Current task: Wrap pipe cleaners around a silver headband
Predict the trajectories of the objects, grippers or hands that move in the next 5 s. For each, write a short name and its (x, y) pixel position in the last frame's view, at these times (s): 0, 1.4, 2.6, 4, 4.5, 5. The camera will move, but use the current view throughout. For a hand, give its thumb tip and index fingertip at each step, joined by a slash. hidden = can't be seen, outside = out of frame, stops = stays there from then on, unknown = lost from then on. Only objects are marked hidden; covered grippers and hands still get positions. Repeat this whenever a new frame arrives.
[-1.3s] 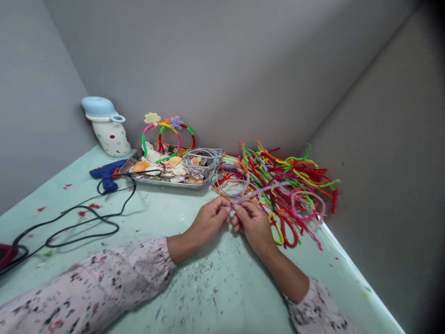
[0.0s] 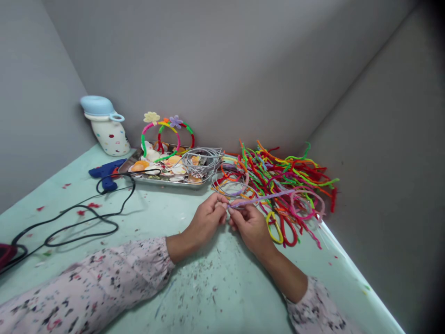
light purple pipe cleaner: (259, 199) (262, 215) (251, 238) (248, 248) (248, 249) (229, 209)

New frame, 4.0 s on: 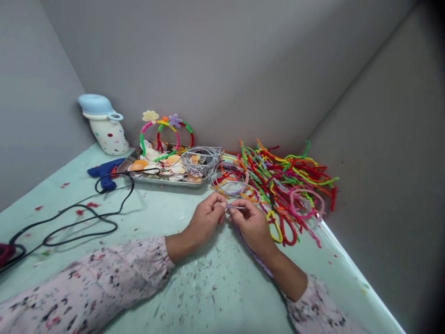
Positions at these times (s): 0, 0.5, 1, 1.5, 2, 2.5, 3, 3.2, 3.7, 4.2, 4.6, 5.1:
light purple pipe cleaner: (248, 247) (248, 247) (228, 208) (228, 208) (229, 209) (229, 207) (230, 206) (230, 206) (231, 207) (235, 220) (235, 222) (231, 208)
right hand: (230, 209)/(230, 207) (230, 209)/(231, 205) (230, 210)/(231, 203) (231, 210)/(232, 205) (232, 210)/(232, 202) (233, 209)/(233, 202) (235, 210)/(235, 204) (235, 211)/(235, 204) (236, 211)/(236, 206) (240, 207)/(241, 198) (242, 206)/(240, 202) (242, 207)/(240, 208)

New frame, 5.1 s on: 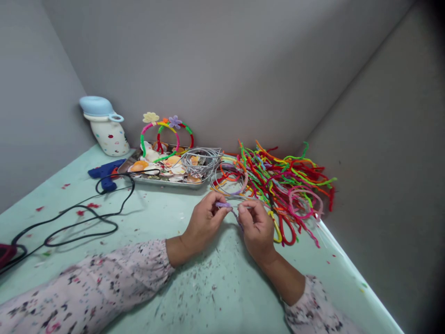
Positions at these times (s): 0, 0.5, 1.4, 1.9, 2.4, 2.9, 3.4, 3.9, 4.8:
light purple pipe cleaner: (231, 210) (236, 217) (234, 202) (238, 194) (239, 193) (239, 193) (239, 193) (240, 198) (242, 197)
left hand: (230, 207)/(226, 206) (225, 199)/(222, 213) (227, 198)/(226, 210) (229, 200)/(223, 211) (228, 203)/(227, 210) (229, 204)/(228, 207) (229, 205)/(228, 204) stops

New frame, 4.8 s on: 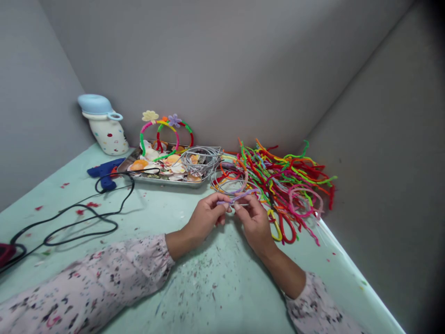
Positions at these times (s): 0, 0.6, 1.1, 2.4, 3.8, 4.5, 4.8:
light purple pipe cleaner: (242, 195) (243, 197) (244, 201) (248, 207) (253, 223) (252, 229) (252, 231)
left hand: (230, 205)/(230, 203) (229, 202)/(226, 210) stops

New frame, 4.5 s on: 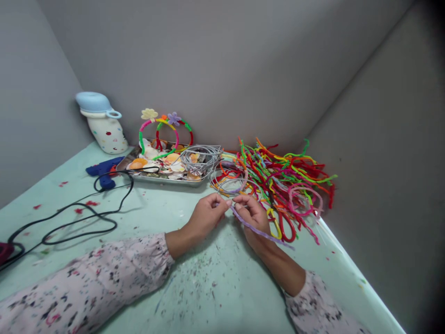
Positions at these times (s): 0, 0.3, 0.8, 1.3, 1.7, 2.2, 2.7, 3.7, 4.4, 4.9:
light purple pipe cleaner: (252, 228) (252, 230) (238, 230) (238, 230) (238, 229) (235, 226) (231, 209) (229, 204) stops
left hand: (232, 200)/(224, 210) (233, 202)/(225, 210) (232, 203)/(228, 210) (231, 205)/(229, 210) (231, 203)/(229, 210) (225, 199)/(224, 211) stops

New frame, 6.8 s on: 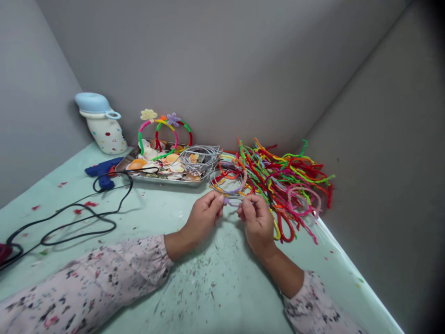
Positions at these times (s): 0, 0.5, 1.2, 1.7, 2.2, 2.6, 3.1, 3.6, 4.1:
light purple pipe cleaner: (232, 203) (233, 200) (236, 195) (235, 194) (235, 192) (235, 188) (235, 187) (237, 192) (237, 197)
left hand: (224, 196)/(222, 210) (229, 199)/(228, 213) (228, 199)/(226, 214) (227, 204)/(228, 207) (227, 203)/(227, 206) (226, 198)/(226, 200) (227, 201)/(229, 199) (228, 205)/(230, 205) (227, 204)/(230, 207)
right hand: (247, 202)/(242, 205) (245, 204)/(241, 206) (244, 203)/(241, 208) (242, 203)/(239, 208) (243, 203)/(240, 209) (243, 208)/(244, 197) (244, 202)/(240, 193) (235, 204)/(232, 201) (233, 206)/(230, 205)

